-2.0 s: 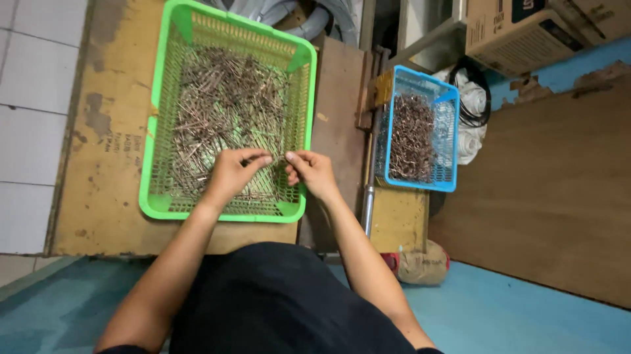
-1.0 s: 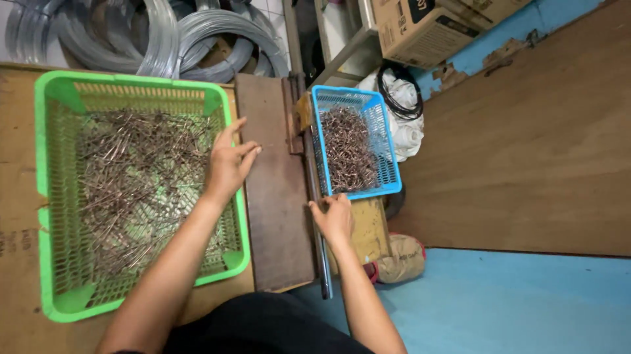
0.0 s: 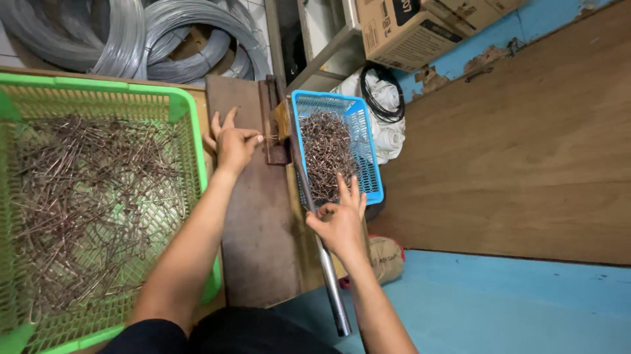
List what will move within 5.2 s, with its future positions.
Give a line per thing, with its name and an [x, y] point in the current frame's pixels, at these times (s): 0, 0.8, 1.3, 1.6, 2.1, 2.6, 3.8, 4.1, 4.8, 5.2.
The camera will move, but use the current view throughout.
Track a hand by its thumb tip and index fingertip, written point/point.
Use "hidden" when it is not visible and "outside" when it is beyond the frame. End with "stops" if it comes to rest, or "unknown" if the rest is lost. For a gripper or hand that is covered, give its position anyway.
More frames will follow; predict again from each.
long steel bender lever: [309, 202] [295, 207] [296, 201] [294, 200] [293, 192] [293, 191] [316, 197] [313, 204] [295, 205] [288, 199]
copper-colored wire piece: [271, 138] [278, 138] [281, 136] [281, 136] [280, 130] [281, 131] [280, 143] [281, 147] [278, 156] [316, 183]
left hand: [261, 139]/[262, 133] [273, 138]/[274, 133] [274, 137]/[275, 131] [276, 137]/[278, 133] [276, 130]/[278, 129] [276, 132]/[278, 129] [277, 145]/[277, 141] [277, 149]/[276, 143] [269, 161]/[265, 158] [308, 186]/[308, 178]
right hand: [310, 219]/[318, 219] [293, 224]/[301, 225] [305, 206]/[300, 244] [299, 209]/[292, 245] [297, 208]/[288, 241] [298, 206]/[290, 239] [321, 207]/[319, 214] [314, 212]/[312, 218] [296, 222]/[298, 221] [323, 186]/[328, 184]

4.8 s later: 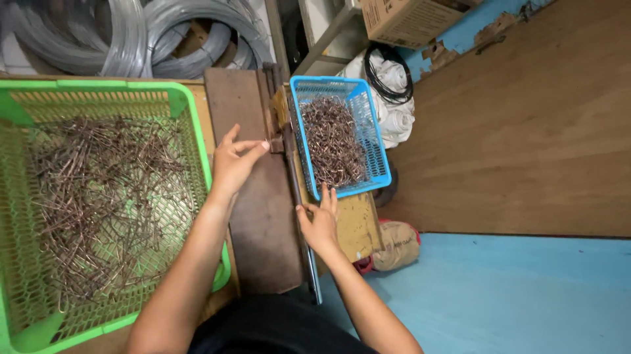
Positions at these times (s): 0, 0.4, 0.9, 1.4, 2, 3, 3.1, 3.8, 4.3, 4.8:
copper-colored wire piece: [274, 143] [315, 168] [334, 159] hidden hidden hidden hidden hidden hidden hidden
copper-colored wire piece: hidden hidden hidden hidden hidden [176, 216] [190, 207] [216, 196] [221, 161] [262, 128]
left hand: [265, 148]/[262, 145] [307, 172]/[306, 163] [334, 159]/[329, 159] [304, 174]/[304, 181] [159, 253]/[148, 225] [155, 230]/[153, 222] [168, 223]/[164, 215] [199, 208]/[202, 202] [216, 164]/[215, 161] [249, 131]/[249, 128]
right hand: [298, 209]/[301, 208] [322, 171]/[328, 168] [340, 160]/[364, 146] [326, 169]/[327, 173] [184, 246]/[177, 224] [196, 203]/[197, 202] [208, 197]/[209, 196] [229, 188]/[232, 193] [290, 214]/[306, 216] [302, 202]/[313, 202]

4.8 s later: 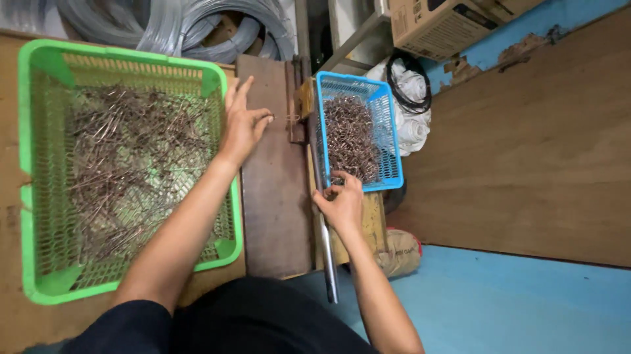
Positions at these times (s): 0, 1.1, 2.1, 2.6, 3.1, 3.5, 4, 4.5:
long steel bender lever: [319, 182] [330, 181] [313, 187] [314, 184] [309, 179] [310, 175] [308, 173] [310, 170]
copper-colored wire piece: [285, 118] [286, 115] [301, 118] [302, 117] [301, 110] stops
left hand: [272, 119]/[272, 116] [272, 115]/[272, 110] [296, 119]/[297, 111] [296, 117]/[298, 114] [295, 111]/[294, 112] [297, 108]/[298, 108] stops
right hand: [315, 195]/[325, 197] [330, 191]/[337, 191] [309, 200]/[316, 203] [320, 190]/[300, 221] [312, 184]/[304, 219] [314, 184]/[303, 218] [312, 183]/[302, 217] [317, 180]/[310, 211]

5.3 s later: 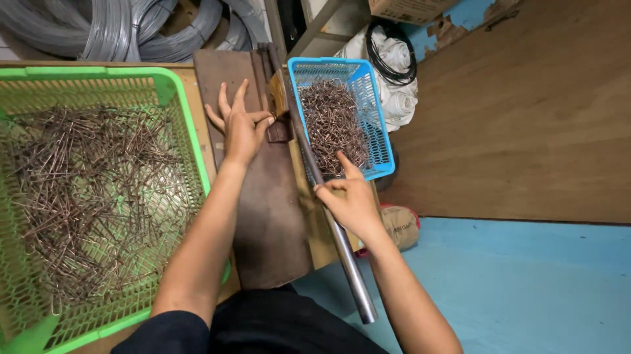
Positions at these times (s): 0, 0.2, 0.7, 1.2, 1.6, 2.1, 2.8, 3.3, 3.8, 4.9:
long steel bender lever: [317, 177] [318, 178] [315, 182] [297, 186] [288, 178] stops
copper-colored wire piece: [277, 119] [279, 120] [275, 130] [271, 139] [299, 152] [329, 130] hidden hidden hidden hidden
left hand: [272, 121]/[273, 116] [274, 121]/[275, 117] [268, 133]/[268, 129] [265, 143]/[263, 139] [290, 155]/[288, 148] [322, 126]/[320, 127] [249, 163]/[262, 149] [134, 255]/[133, 245] [141, 257]/[137, 249] [134, 249]/[126, 232]
right hand: [319, 190]/[322, 194] [321, 192]/[323, 193] [316, 195]/[318, 199] [299, 206]/[303, 203] [308, 153]/[312, 149] [338, 134]/[342, 135] [301, 147]/[301, 141] [171, 263]/[169, 242] [152, 245]/[159, 228] [145, 222]/[131, 220]

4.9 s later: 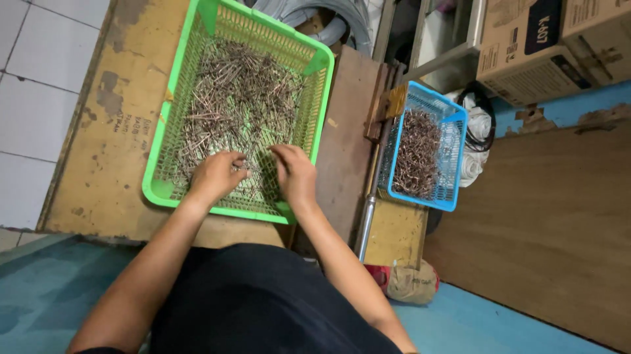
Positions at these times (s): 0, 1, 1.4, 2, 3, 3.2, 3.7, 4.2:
long steel bender lever: [375, 177] [375, 177] [375, 177] [375, 177] [377, 189] [385, 182] [399, 186] [397, 185]
copper-colored wire piece: [247, 169] [303, 153] [314, 154] [331, 155] [378, 123] [382, 117] [377, 118] [385, 126]
left hand: [244, 174]/[243, 159] [292, 155]/[295, 147] [302, 158]/[304, 149] [321, 154]/[323, 149] [369, 122]/[370, 117] [372, 116]/[372, 113] [367, 116]/[368, 112] [381, 125]/[382, 121]
right hand: [275, 156]/[269, 149] [315, 152]/[312, 155] [325, 152]/[326, 161] [342, 150]/[334, 158] [371, 200]/[378, 204] [380, 196]/[387, 201] [398, 198]/[405, 199] [395, 198]/[403, 199]

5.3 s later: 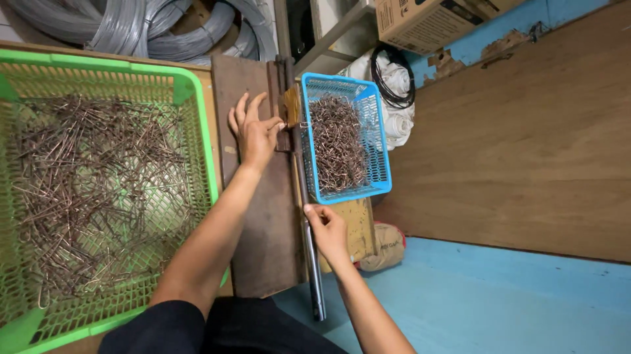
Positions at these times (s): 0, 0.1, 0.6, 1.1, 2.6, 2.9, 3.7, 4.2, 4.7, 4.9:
long steel bender lever: [305, 194] [305, 195] [303, 191] [302, 187] [307, 196] [329, 191] [321, 195] [305, 199] [305, 191] [305, 191]
copper-colored wire piece: [291, 125] [292, 126] [292, 126] [293, 121] [293, 125] [294, 129] [291, 149] [288, 144] [309, 169] [317, 175]
left hand: [285, 127]/[284, 124] [286, 127]/[285, 124] [286, 128]/[287, 122] [286, 123]/[288, 118] [289, 127]/[288, 124] [288, 130]/[289, 127] [285, 150]/[285, 147] [280, 150]/[275, 144] [298, 170]/[295, 163] [307, 176]/[306, 169]
right hand: [307, 209]/[308, 215] [312, 204]/[298, 217] [310, 194]/[302, 232] [307, 194]/[299, 231] [302, 211]/[313, 213] [323, 203]/[334, 207] [319, 207]/[323, 207] [303, 213]/[308, 210] [320, 174]/[325, 171] [326, 176]/[329, 176]

